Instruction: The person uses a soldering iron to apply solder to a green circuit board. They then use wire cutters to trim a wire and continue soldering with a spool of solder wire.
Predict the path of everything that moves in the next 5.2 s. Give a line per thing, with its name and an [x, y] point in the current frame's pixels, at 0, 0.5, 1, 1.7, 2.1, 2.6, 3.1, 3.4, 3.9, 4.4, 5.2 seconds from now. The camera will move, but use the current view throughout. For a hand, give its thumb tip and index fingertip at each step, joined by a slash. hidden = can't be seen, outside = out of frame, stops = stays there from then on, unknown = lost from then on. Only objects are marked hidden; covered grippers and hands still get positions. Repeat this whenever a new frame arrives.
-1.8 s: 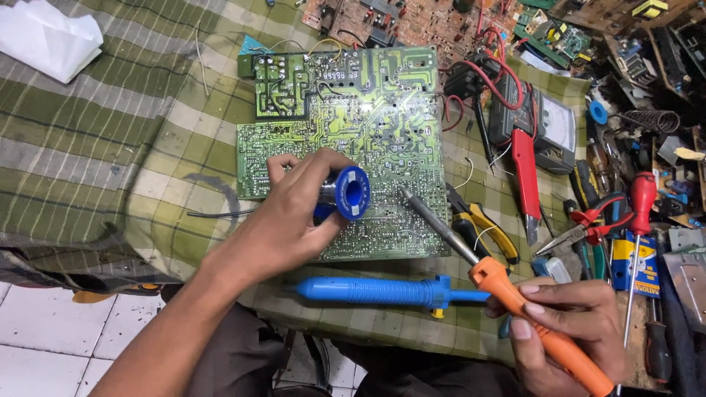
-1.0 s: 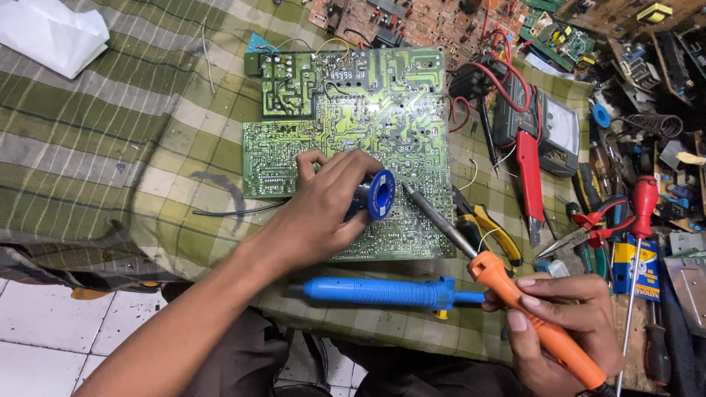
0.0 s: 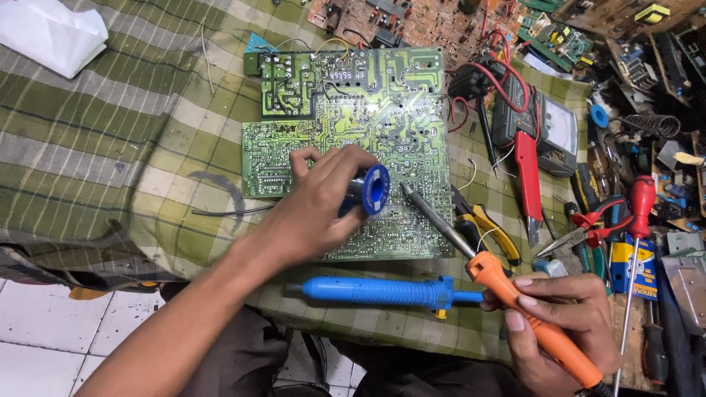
orange soldering iron: [494, 277] [501, 280] [496, 278] [496, 278] [507, 281] [623, 316] outside outside outside outside [529, 270]
blue solder wire spool: [367, 190] [339, 174] [370, 193] [378, 189] [327, 168] [154, 132] [165, 133] stops
short thin wire piece: [484, 234] [484, 234] [484, 234] [484, 234] [484, 234] [484, 234] [484, 234] hidden hidden hidden [413, 162]
left hand: [377, 212]/[378, 172] [348, 197]/[344, 153] [371, 214]/[378, 174] [379, 212]/[387, 173] [338, 197]/[334, 145] [191, 149]/[135, 102] [431, 246]/[419, 200] [499, 266]/[506, 255] [526, 247]/[546, 245] [443, 170]/[442, 169] [417, 162]/[414, 148]
right hand: [515, 309]/[525, 306] [521, 310]/[532, 307] [518, 306]/[528, 306] [518, 307]/[528, 307] [528, 310]/[540, 311] [668, 363]/[681, 369] outside outside outside outside [558, 296]/[570, 298]

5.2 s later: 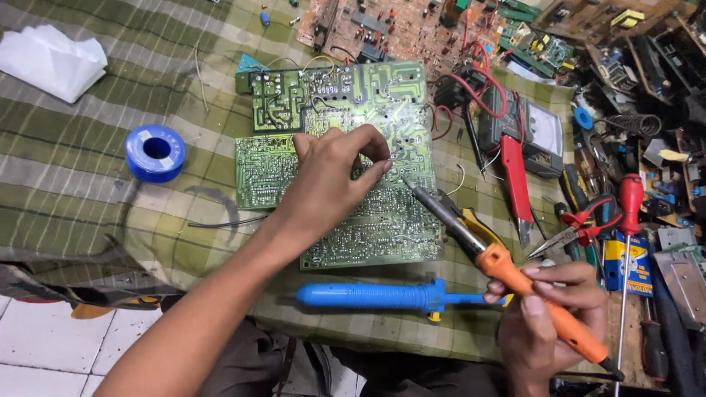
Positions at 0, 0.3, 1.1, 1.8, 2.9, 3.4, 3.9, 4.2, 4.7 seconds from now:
orange soldering iron: [505, 271] [493, 270] [482, 271] stops
right hand: [532, 296]/[545, 297] [523, 301]/[531, 298] [510, 294]/[519, 294] [508, 295]/[519, 297] [511, 295]/[520, 298] [505, 295]/[516, 299] stops

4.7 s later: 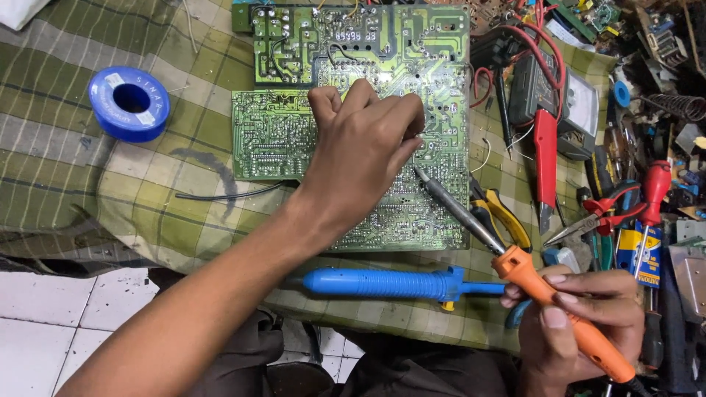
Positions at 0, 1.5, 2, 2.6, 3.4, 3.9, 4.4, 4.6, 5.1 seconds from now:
right hand: [555, 307]/[563, 309] [554, 305]/[561, 306] [554, 305]/[562, 304] [554, 304]/[562, 305] [556, 306]/[566, 308] [564, 304]/[573, 309] [569, 303]/[582, 309] [569, 303]/[580, 309] [554, 303]/[561, 304]

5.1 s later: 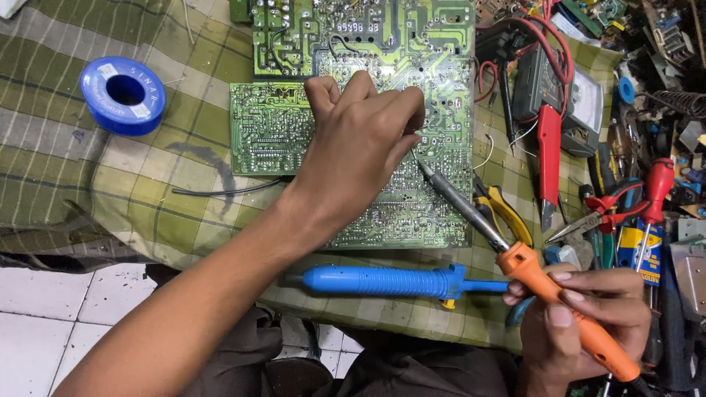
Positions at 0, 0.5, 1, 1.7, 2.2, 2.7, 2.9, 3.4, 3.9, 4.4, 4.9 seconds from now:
orange soldering iron: [524, 268] [518, 273] [513, 278] [521, 280] [531, 279] [534, 280] [535, 281] [536, 281] [541, 283] [551, 288] [560, 293]
right hand: [561, 304]/[567, 305] [550, 310]/[561, 313] [537, 318]/[555, 323] [546, 319]/[561, 328] [563, 320]/[578, 331] [563, 319]/[580, 330] [565, 322]/[582, 330] [568, 322]/[582, 331] [575, 327]/[586, 330] [586, 332]/[595, 336] [596, 334]/[601, 336]

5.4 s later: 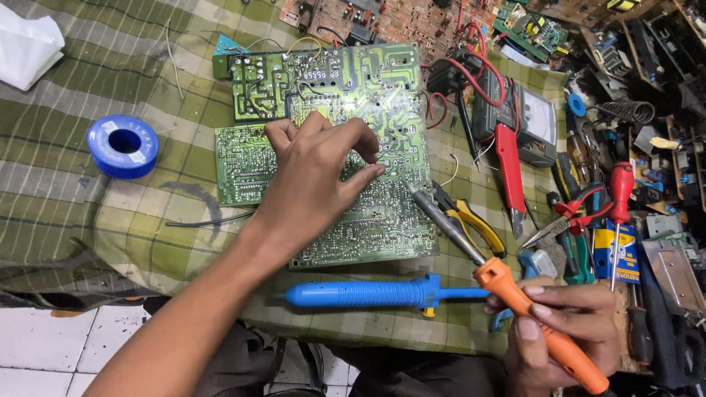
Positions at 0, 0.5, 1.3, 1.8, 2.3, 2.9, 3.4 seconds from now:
orange soldering iron: [503, 285] [477, 278] [526, 291] [530, 280] [506, 288] [511, 273] [488, 282]
blue solder wire spool: [124, 147] [124, 147] [105, 143] [389, 246] [450, 354] [361, 254] [347, 189]
left hand: [384, 174]/[376, 149] [382, 173]/[375, 148] [128, 167]/[101, 112] [390, 278]/[412, 218] [451, 373]/[467, 322] [359, 269]/[370, 222] [348, 208]/[358, 169]
right hand: [530, 316]/[542, 318] [500, 308]/[509, 308] [558, 329]/[564, 329] [544, 330]/[541, 322] [471, 365]/[486, 335] [525, 317]/[534, 300] [518, 312]/[526, 313]

